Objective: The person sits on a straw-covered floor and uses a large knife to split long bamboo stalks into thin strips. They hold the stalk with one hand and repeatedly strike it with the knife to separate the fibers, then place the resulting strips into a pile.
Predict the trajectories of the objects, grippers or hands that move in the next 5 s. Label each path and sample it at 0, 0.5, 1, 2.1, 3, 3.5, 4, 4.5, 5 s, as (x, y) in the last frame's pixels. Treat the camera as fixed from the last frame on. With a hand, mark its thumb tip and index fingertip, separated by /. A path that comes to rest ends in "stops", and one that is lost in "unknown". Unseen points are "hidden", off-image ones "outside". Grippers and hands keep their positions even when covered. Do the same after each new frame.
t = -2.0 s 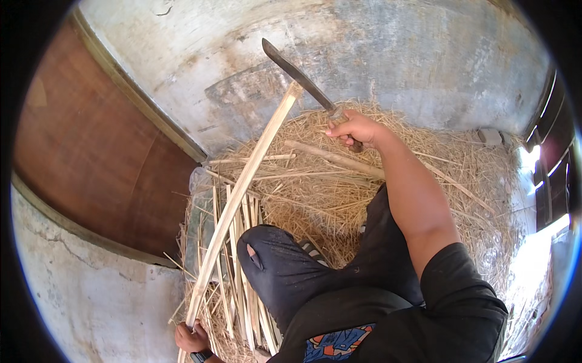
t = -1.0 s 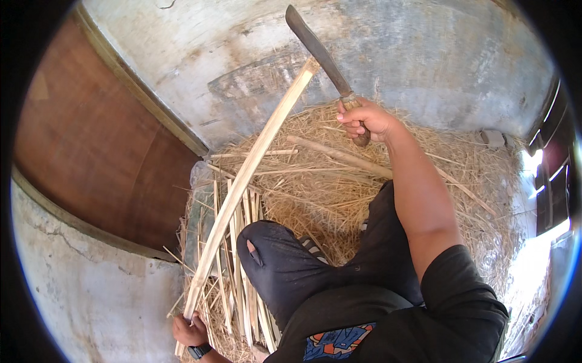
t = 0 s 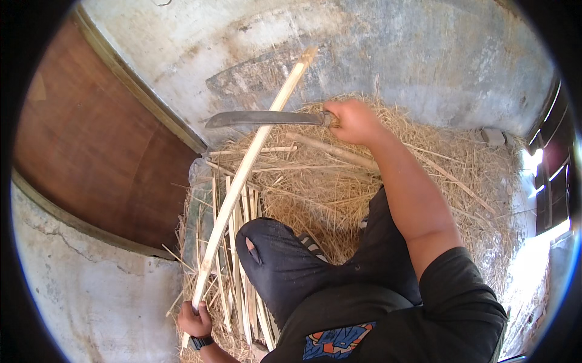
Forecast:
large machete with wooden handle: (280, 118) (278, 117) (278, 121) (267, 116) (270, 153) (270, 141) (283, 111) (321, 79) (382, 73)
long flat bamboo strip: (238, 183) (243, 181) (252, 178) (227, 160) (266, 167) (256, 164) (255, 159) (276, 156) (290, 138)
left hand: (202, 302)/(196, 310) (210, 300)/(206, 309) (219, 294)/(214, 306) (212, 293)/(205, 285) (230, 277)/(223, 283) (223, 275)/(212, 281) (219, 273)/(207, 279) (236, 210)/(221, 218) (259, 170)/(243, 168)
right hand: (333, 122)/(326, 111) (331, 127)/(324, 119) (327, 134)/(320, 127) (314, 134)/(310, 128) (314, 147)/(312, 140) (318, 143)/(313, 137) (325, 132)/(323, 124) (319, 121)/(319, 119) (362, 83)/(364, 86)

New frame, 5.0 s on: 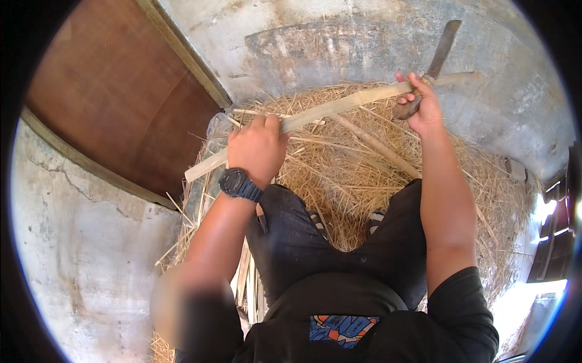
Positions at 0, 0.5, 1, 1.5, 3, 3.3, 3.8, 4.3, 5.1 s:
large machete with wooden handle: (434, 71) (447, 74) (444, 71) (289, 127) (319, 88) (327, 101) (318, 80) (325, 83) (336, 87)
long flat bamboo strip: (327, 109) (324, 112) (319, 119) (285, 125) (288, 143) (289, 144) (282, 141) (283, 141) (276, 136)
left hand: (287, 134)/(271, 129) (315, 131)/(297, 118) (295, 141)/(276, 138) (269, 164)/(261, 180) (246, 239)/(246, 248) (244, 237)/(243, 249) (237, 238)/(235, 250) (231, 240)/(228, 253) (227, 239)/(226, 251)
right hand: (412, 74)/(412, 78) (430, 78)/(427, 80) (421, 77)/(417, 79) (349, 133)/(347, 126) (356, 124)/(354, 120) (355, 131)/(348, 125) (359, 122)/(357, 116) stops

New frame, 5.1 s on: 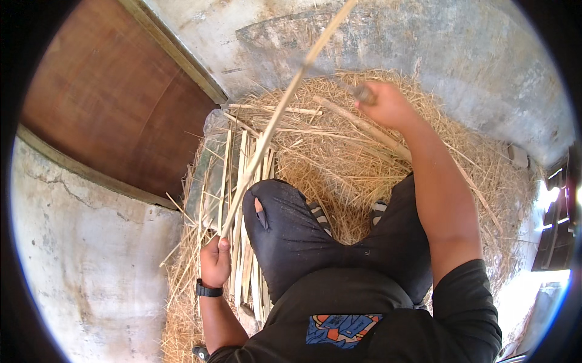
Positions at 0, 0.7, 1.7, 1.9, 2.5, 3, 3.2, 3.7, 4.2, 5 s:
large machete with wooden handle: (327, 76) (292, 108) (289, 134) (301, 81) (306, 70) (285, 77) (295, 88) (312, 104) (266, 127) (293, 82)
long flat bamboo strip: (269, 131) (274, 132) (265, 133) (247, 131) (246, 128) (261, 136) (254, 153) (247, 149) (232, 155) (223, 119)
left hand: (225, 239)/(226, 251) (230, 239)/(232, 251) (222, 244)/(226, 256) (217, 245)/(224, 258) (221, 238)/(228, 251) (198, 215)/(197, 227) (191, 210)/(181, 212) (192, 221)/(183, 196) (86, 168)/(120, 141) (74, 99)/(104, 72)
right hand: (357, 111)/(352, 102) (343, 127)/(340, 118) (337, 130)/(336, 123) (351, 115)/(349, 108) (344, 112)/(350, 107) (283, 128)/(280, 129) (283, 129)/(280, 131) (284, 123)/(282, 126) (259, 152)/(250, 155) (300, 124)/(313, 120)

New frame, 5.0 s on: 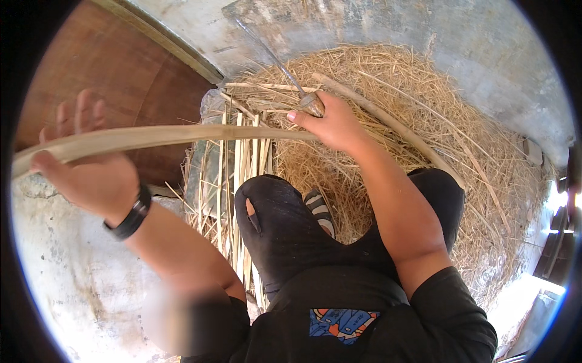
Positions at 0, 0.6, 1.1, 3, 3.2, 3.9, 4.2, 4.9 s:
large machete with wooden handle: (280, 65) (276, 64) (254, 77) (238, 126) (293, 138) (264, 91) (296, 51) (222, 130)
long flat bamboo strip: (186, 133) (184, 154) (174, 137) (176, 115) (189, 133) (193, 203) (182, 178) (196, 143)
right hand: (290, 118)/(307, 109) (304, 114)/(318, 95) (269, 138)/(284, 128) (281, 170)/(284, 156) (307, 172)/(311, 167) (292, 138)/(295, 128) (314, 105)/(317, 93) (268, 165)/(270, 146)

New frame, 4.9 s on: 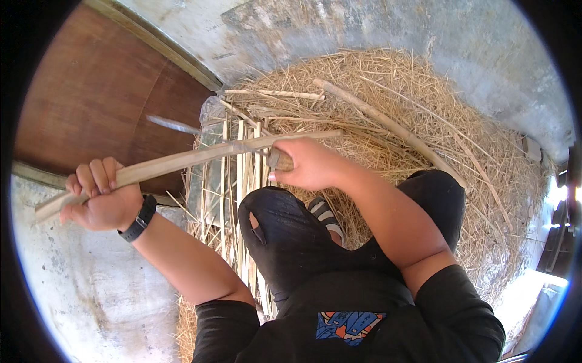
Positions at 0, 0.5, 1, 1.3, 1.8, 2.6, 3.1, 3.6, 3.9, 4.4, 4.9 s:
large machete with wooden handle: (226, 141) (207, 154) (221, 148) (294, 133) (243, 147) (266, 125) (237, 131) (232, 126) (269, 122) (270, 118) (264, 123)
long flat bamboo strip: (200, 155) (192, 147) (200, 149) (207, 150) (206, 145) (212, 127) (213, 125) (212, 126) (207, 130) (191, 130) (162, 140)
left hand: (58, 224)/(79, 190) (51, 205)/(75, 171) (58, 220)/(79, 194) (71, 217)/(87, 193) (62, 190)/(88, 162) (33, 163)/(72, 125) (31, 194)/(67, 126) (38, 181)/(70, 126) (42, 186)/(73, 135) (51, 169)/(77, 128) (56, 185)/(86, 114)
right hand: (274, 175)/(275, 155) (271, 182)/(269, 172) (285, 182)/(283, 170) (315, 163)/(316, 156) (277, 184)/(277, 172) (288, 164)/(292, 150) (278, 173)/(279, 156) (267, 178)/(271, 162) (290, 167)/(293, 156) (291, 165)/(296, 152) (280, 178)/(286, 170)

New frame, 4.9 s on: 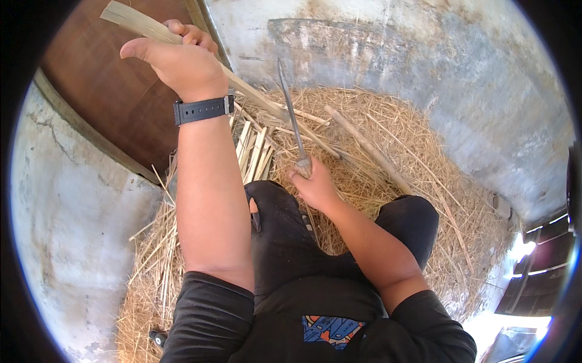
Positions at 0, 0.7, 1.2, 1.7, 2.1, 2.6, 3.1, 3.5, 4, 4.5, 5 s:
large machete with wooden handle: (294, 123) (293, 129) (287, 132) (295, 130) (291, 130) (286, 130) (290, 127) (281, 126) (299, 131) (274, 135) (314, 141)
long flat bamboo strip: (244, 88) (248, 87) (247, 87) (252, 89) (249, 88) (253, 96) (259, 98) (255, 102) (258, 109) (256, 116) (259, 116)
left hand: (113, 64)/(184, 27) (110, 55)/(179, 26) (112, 54)/(178, 28) (112, 51)/(178, 27) (111, 51)/(175, 29) (109, 48)/(166, 32) (107, 45)/(167, 29) (97, 65)/(158, 46) (93, 77)/(149, 66) (84, 84)/(136, 79) (85, 90)/(140, 78)
right hand: (292, 173)/(298, 168) (300, 181)/(308, 174) (299, 185)/(305, 175) (304, 182)/(309, 175) (307, 182)/(312, 172) (306, 184)/(309, 172) (309, 181)/(314, 171) (308, 183)/(309, 174) (319, 182)/(322, 179) (305, 187)/(304, 175) (313, 183)/(314, 180)

